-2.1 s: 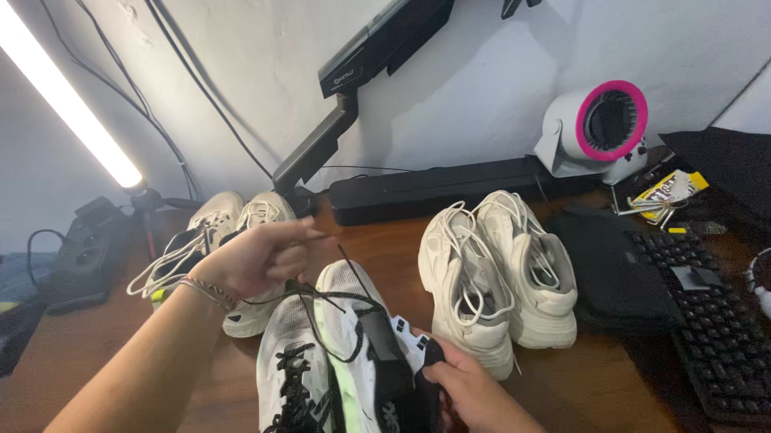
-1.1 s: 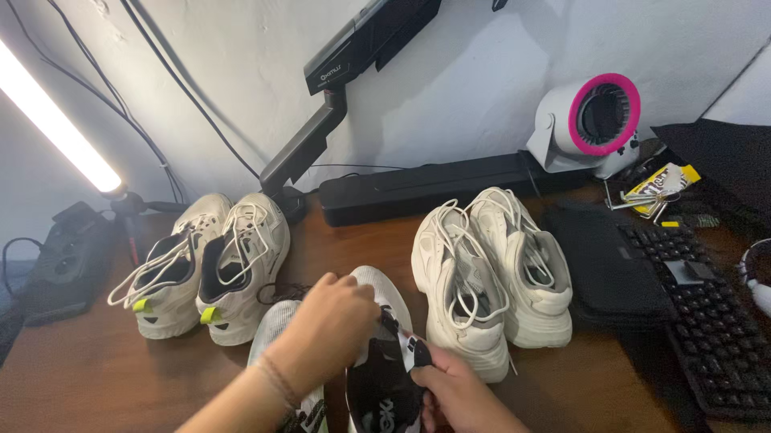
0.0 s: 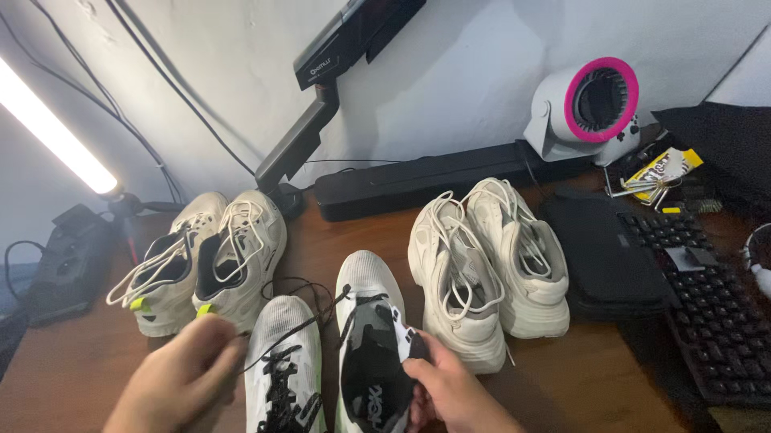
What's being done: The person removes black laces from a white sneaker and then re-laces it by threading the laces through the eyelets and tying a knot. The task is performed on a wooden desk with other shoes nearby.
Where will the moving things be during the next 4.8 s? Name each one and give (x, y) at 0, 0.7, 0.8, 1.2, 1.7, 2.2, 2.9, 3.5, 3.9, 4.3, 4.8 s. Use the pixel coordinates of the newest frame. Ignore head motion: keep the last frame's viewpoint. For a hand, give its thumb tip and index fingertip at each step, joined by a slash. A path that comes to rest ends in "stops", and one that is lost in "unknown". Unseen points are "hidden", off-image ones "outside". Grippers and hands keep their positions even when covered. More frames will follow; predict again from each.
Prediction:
white sneaker with mint green sole: (371, 343) (365, 346) (362, 347) (355, 346) (370, 343) (366, 342) (371, 342) (355, 337) (354, 340) (351, 338) (356, 331)
black shoelace: (307, 319) (339, 303) (336, 304) (338, 304) (362, 293) (371, 294) (422, 287) (340, 292) (338, 298) (371, 275) (428, 242)
left hand: (237, 345)/(228, 348) (331, 315)/(328, 318) (330, 320)/(329, 318) (321, 322)/(321, 312) (332, 319)/(331, 320) (327, 315)/(329, 310) (328, 305)/(329, 308) (335, 309)/(326, 310) (338, 311)/(328, 315) (316, 307)/(316, 311) (317, 299)/(311, 300)
right hand: (403, 364)/(400, 337) (347, 323)/(352, 307) (345, 315)/(350, 309) (354, 298)/(355, 304) (386, 271)/(382, 286) (411, 282)/(400, 298) (529, 255)/(509, 279) (360, 283)/(349, 265) (347, 302)/(351, 304) (406, 246)/(409, 259) (515, 182)/(504, 190)

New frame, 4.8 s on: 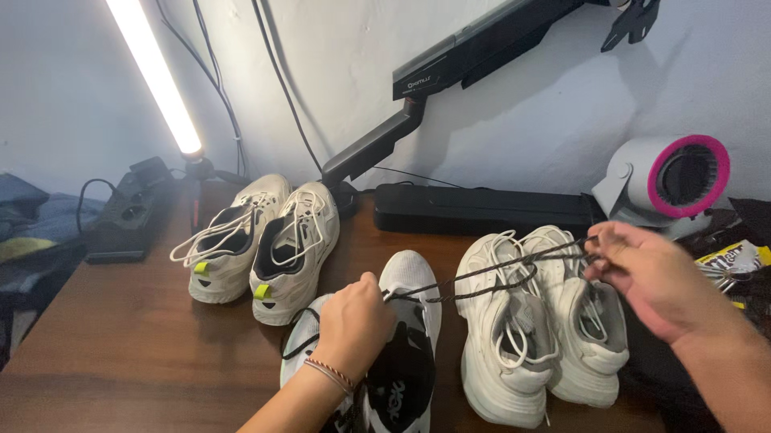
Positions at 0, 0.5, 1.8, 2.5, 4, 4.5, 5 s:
white sneaker with mint green sole: (405, 344) (398, 343) (402, 343) (402, 357) (407, 362) (410, 368) (405, 368)
black shoelace: (494, 274) (393, 295) (426, 294) (418, 310) (430, 325) (438, 338) (415, 325)
left hand: (373, 303)/(366, 302) (376, 304)/(370, 305) (375, 312)/(379, 292) (399, 308)/(401, 310) (406, 323)/(400, 318) (427, 332)/(416, 339) (397, 313)/(373, 311)
right hand: (599, 236)/(583, 240) (414, 298)/(409, 286) (420, 256)/(414, 252) (412, 368)/(417, 323) (425, 383)/(429, 340) (427, 367)/(424, 321) (421, 343)/(413, 306)

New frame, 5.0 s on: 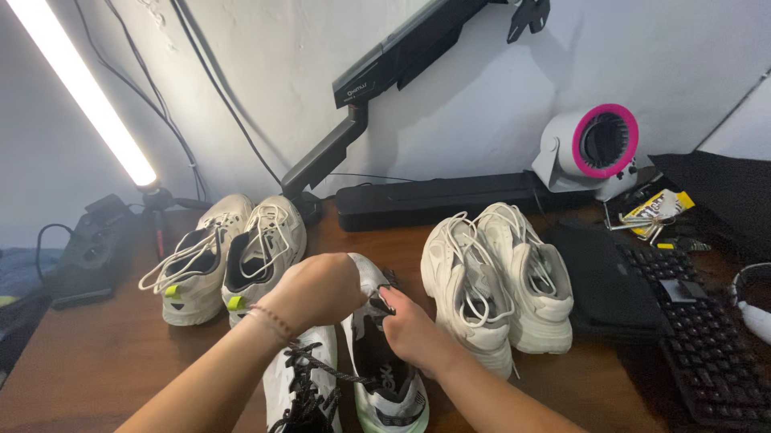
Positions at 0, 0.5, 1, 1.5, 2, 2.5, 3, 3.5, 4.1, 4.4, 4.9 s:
black shoelace: (378, 301) (300, 299) (291, 303) (284, 305) (367, 297) (254, 348) (253, 336) (259, 336) (249, 348) (225, 355) (422, 214)
left hand: (359, 292)/(338, 295) (190, 243)/(194, 241) (366, 292)/(364, 296) (363, 294)/(357, 300) (346, 304)/(351, 323) (364, 294)/(355, 298) (367, 292)/(363, 290) (356, 303)/(355, 303) (356, 308)/(347, 306) (346, 320)/(338, 323) (405, 239)/(402, 231)
right hand: (389, 318)/(379, 288) (388, 322)/(372, 292) (389, 321)/(367, 293) (392, 321)/(373, 293) (395, 322)/(380, 291) (382, 275)/(379, 272) (369, 278)/(370, 284) (372, 324)/(369, 298) (374, 338)/(366, 305) (383, 313)/(369, 321) (361, 296)/(359, 279)

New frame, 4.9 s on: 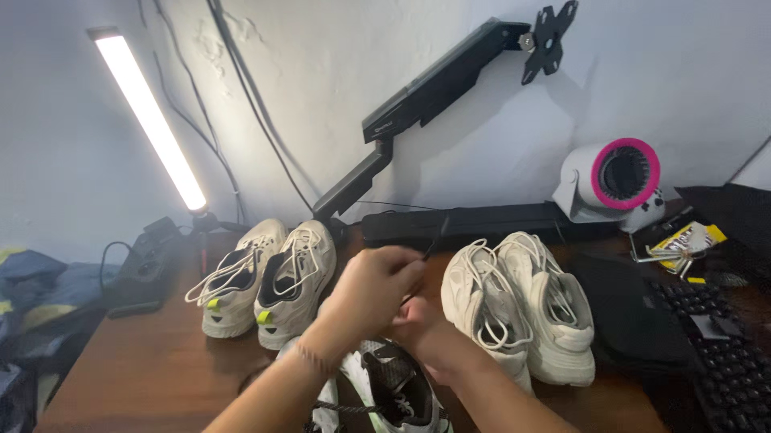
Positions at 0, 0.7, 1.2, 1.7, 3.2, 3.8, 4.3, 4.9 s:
white sneaker with mint green sole: (388, 379) (388, 379) (388, 379) (380, 362) (375, 366) stops
black shoelace: (431, 247) (346, 327) (460, 278) (369, 328) (256, 295) (244, 385) (246, 417) (289, 262)
left hand: (415, 269)/(413, 261) (395, 287)/(389, 290) (338, 321)/(335, 324) (350, 318)/(345, 323) (186, 273)/(193, 269) (336, 338)/(340, 336) (307, 288)/(309, 291) (175, 125)/(184, 88)
right hand: (375, 321)/(373, 305) (375, 306)/(363, 296) (439, 239)/(441, 222) (356, 356)/(347, 326) (363, 364)/(354, 351) (363, 363)/(356, 344) (366, 349)/(365, 331) (465, 376)/(448, 399)

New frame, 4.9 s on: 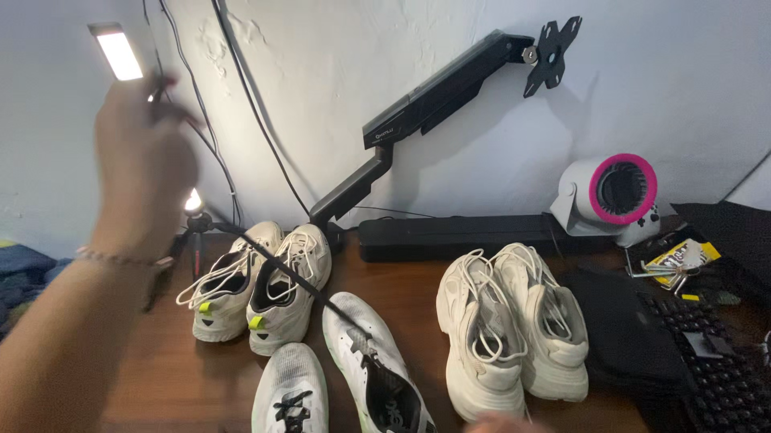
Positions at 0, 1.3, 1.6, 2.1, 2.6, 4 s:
white sneaker with mint green sole: (373, 364) (373, 364) (373, 364) (373, 364) (395, 361) (392, 394)
white sneaker with mint green sole: (290, 397) (290, 397) (290, 397) (290, 397) (290, 397) outside
black shoelace: (283, 267) (408, 333) (383, 347) (366, 364) (383, 349) (383, 349)
black shoelace: (293, 411) (293, 411) (293, 411) (293, 411) (293, 411) outside
left hand: (170, 125)/(180, 88) (407, 198)/(414, 219) (343, 298)/(349, 272) (366, 306)/(336, 304) (402, 370)/(382, 374) outside
right hand: (459, 390)/(440, 413) (401, 367)/(369, 372) (400, 389)/(390, 391) (440, 408)/(423, 381) (447, 405)/(430, 379) outside

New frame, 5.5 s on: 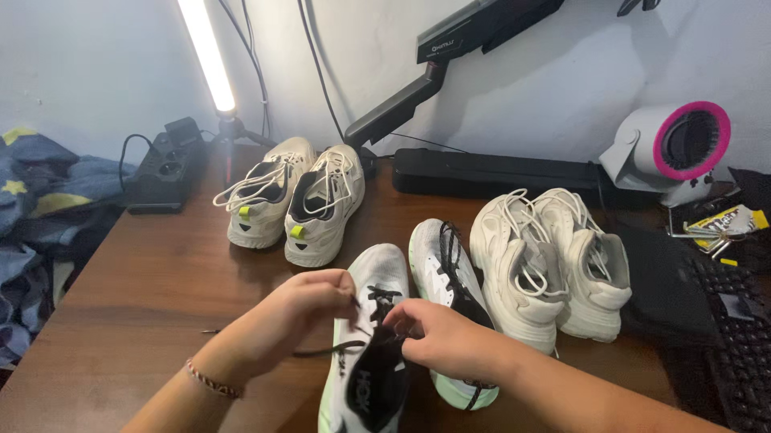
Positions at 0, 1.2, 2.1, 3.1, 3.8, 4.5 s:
white sneaker with mint green sole: (367, 337) (363, 331) (373, 319) (375, 315) (374, 317) (369, 312)
black shoelace: (361, 327) (363, 325) (380, 316) (401, 324) (432, 340) (430, 335)
left hand: (358, 286)/(354, 300) (348, 353)/(344, 326) (352, 346)/(352, 339) (345, 344)/(340, 337) (355, 348)/(339, 325) (354, 339)/(357, 325)
right hand: (406, 350)/(385, 330) (387, 345)/(381, 340) (420, 296)/(420, 327) (483, 326)/(463, 332) (572, 340)/(550, 352) (600, 332)/(562, 322)

